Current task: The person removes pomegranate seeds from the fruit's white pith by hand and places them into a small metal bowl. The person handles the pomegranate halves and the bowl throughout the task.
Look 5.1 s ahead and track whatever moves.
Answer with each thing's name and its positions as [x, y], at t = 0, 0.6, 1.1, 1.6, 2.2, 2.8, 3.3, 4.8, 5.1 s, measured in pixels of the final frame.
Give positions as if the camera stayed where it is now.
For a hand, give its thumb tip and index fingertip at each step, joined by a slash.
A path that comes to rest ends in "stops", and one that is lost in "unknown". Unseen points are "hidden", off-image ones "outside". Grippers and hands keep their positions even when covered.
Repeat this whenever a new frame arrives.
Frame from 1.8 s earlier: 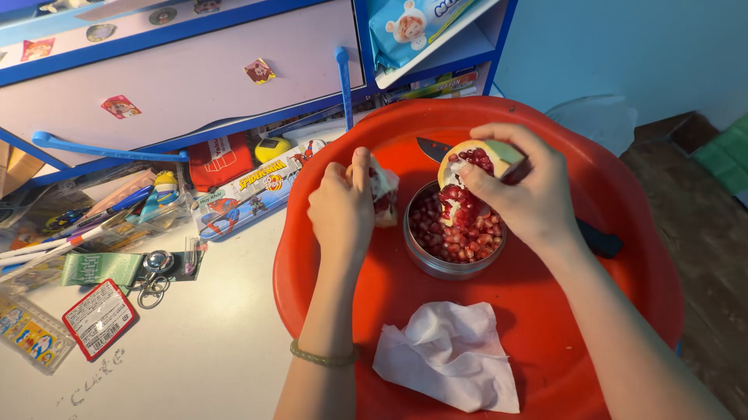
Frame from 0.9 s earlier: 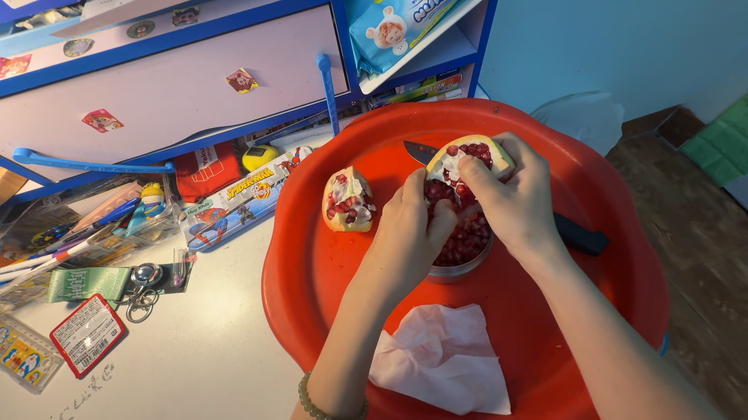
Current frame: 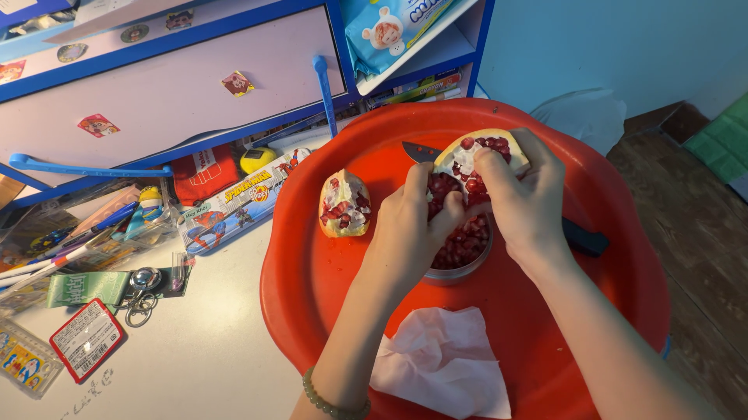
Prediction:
large pomegranate section: [475, 163] [472, 163] [476, 170] [536, 201] [521, 253] stops
small pomegranate chunk: hidden hidden [428, 200] [421, 199] [429, 208] [444, 192] [448, 200] [439, 189] [443, 187]
left hand: [458, 196]/[433, 169] [451, 208]/[432, 174] [444, 205]/[435, 172] [450, 208]/[422, 179] [456, 225]/[434, 186] [440, 176]/[439, 185] [453, 192]/[450, 176] [446, 190]/[445, 161] [427, 178]/[438, 161]
right hand: [485, 153]/[481, 154] [483, 147]/[465, 145] [489, 145]/[466, 148] [515, 176]/[526, 176] [476, 186]/[467, 166] [454, 184]/[445, 199] [455, 175]/[455, 196] [453, 169]/[447, 204] [463, 176]/[454, 200]

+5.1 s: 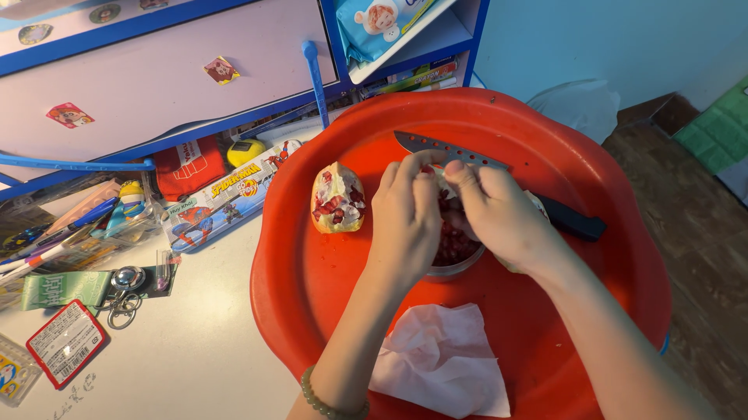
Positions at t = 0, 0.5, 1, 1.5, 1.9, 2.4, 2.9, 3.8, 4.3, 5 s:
small pomegranate chunk: [439, 182] [448, 182] [455, 170] [430, 192] [418, 203] [413, 195] [405, 193] [414, 202] [423, 199] [429, 189]
left hand: [423, 173]/[434, 155] [423, 175]/[442, 162] [452, 183]/[443, 166] [413, 180]/[414, 187] [401, 179]/[415, 189] [390, 171]/[410, 186] [381, 174]/[399, 185] [408, 193]/[405, 179] [401, 186]/[405, 192] [417, 194]/[425, 186]
right hand: [460, 171]/[450, 196] [466, 164]/[449, 190] [486, 155]/[458, 169] [435, 171]/[432, 185] [427, 173]/[425, 170] [461, 196]/[421, 189] [445, 168]/[452, 159] [432, 214]/[433, 200] [433, 213]/[425, 186] [447, 181]/[431, 181]

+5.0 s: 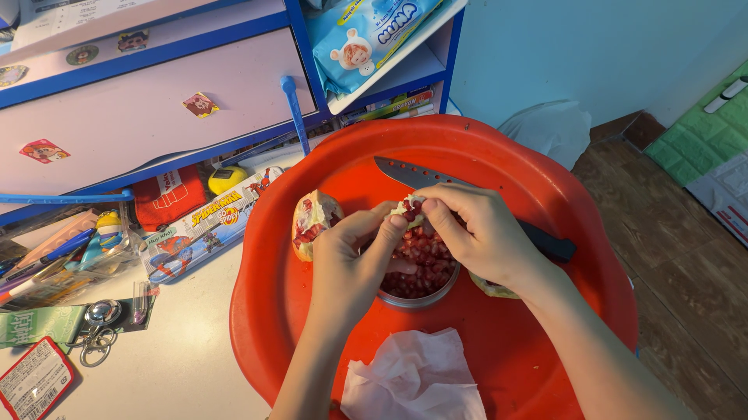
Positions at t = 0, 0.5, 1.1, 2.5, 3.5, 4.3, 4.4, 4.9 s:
small pomegranate chunk: [409, 211] [401, 216] [399, 220] [396, 223] [392, 213] [394, 216] [390, 214] [387, 209]
left hand: [397, 217]/[406, 208] [398, 226]/[396, 202] [399, 230]/[393, 206] [385, 225]/[391, 209] [382, 214]/[388, 198] [384, 215]/[395, 201] [379, 214]/[394, 198] [392, 218]/[385, 198]
right hand: [426, 203]/[411, 203] [407, 227]/[401, 220] [423, 229]/[394, 213] [415, 210]/[413, 209] [411, 217]/[400, 204] [414, 211]/[402, 214] [430, 196]/[420, 198] [418, 209]/[401, 218]

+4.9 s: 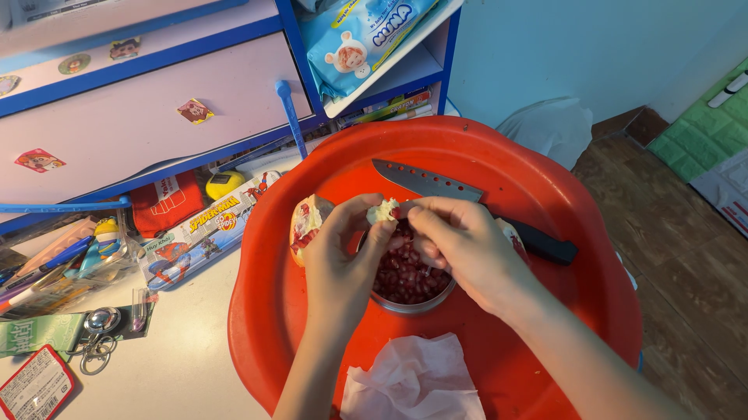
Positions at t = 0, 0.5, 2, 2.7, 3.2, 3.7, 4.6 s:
left hand: [388, 222]/[381, 201] [387, 232]/[379, 204] [385, 249]/[386, 236] [384, 243]/[382, 229] [406, 257]/[398, 243] [401, 252]/[389, 246] [383, 240]/[383, 240]
right hand: [414, 212]/[397, 221] [402, 233]/[400, 226] [575, 225]/[574, 234] [427, 269]/[433, 253] [413, 240]/[417, 243] [432, 223]/[432, 241] [613, 191]/[612, 171]

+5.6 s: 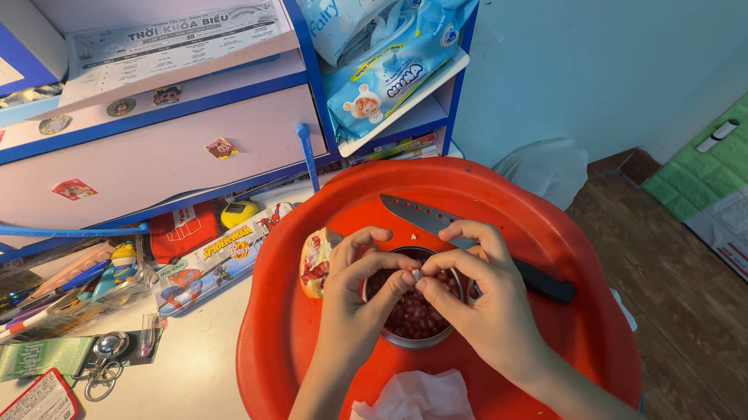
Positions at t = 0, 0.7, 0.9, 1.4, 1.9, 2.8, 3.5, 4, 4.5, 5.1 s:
large pomegranate section: [477, 292] [477, 292] [477, 292] [477, 292] [477, 292] [509, 278] [437, 258] [438, 246] [424, 271] [427, 261]
left hand: [413, 277]/[413, 266] [413, 281]/[406, 271] [414, 279]/[405, 270] [404, 290]/[392, 280] [398, 280]/[395, 270] [425, 293]/[422, 269] [412, 271]/[399, 246] [405, 268]/[394, 249] [382, 259]/[403, 280] [389, 251]/[405, 275]
right hand: [422, 286]/[426, 273] [425, 285]/[430, 277] [442, 270]/[447, 265] [577, 280]/[583, 275] [587, 227]/[593, 218] [494, 283]/[497, 244] [422, 250]/[433, 220] [442, 233]/[450, 209] [454, 226]/[429, 247] [460, 224]/[437, 240]

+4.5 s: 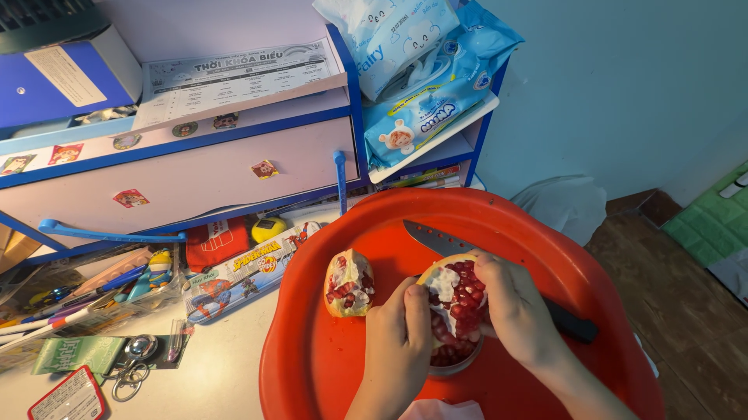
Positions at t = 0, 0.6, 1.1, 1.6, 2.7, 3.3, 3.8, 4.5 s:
large pomegranate section: [453, 297] [456, 289] [463, 275] [462, 273] [468, 269] [472, 266] [465, 268] [466, 264]
left hand: [415, 283]/[432, 306] [421, 276]/[434, 301] [422, 269]/[442, 285] [427, 273]/[438, 287] [440, 298]/[435, 288] [444, 275]/[441, 293] [435, 283]/[435, 299] [449, 299]/[430, 306]
right hand: [484, 256]/[457, 275] [489, 254]/[465, 268] [507, 254]/[468, 250] [506, 254]/[471, 246] [509, 251]/[479, 241] [520, 249]/[483, 244] [507, 239]/[473, 242] [508, 235]/[471, 237]

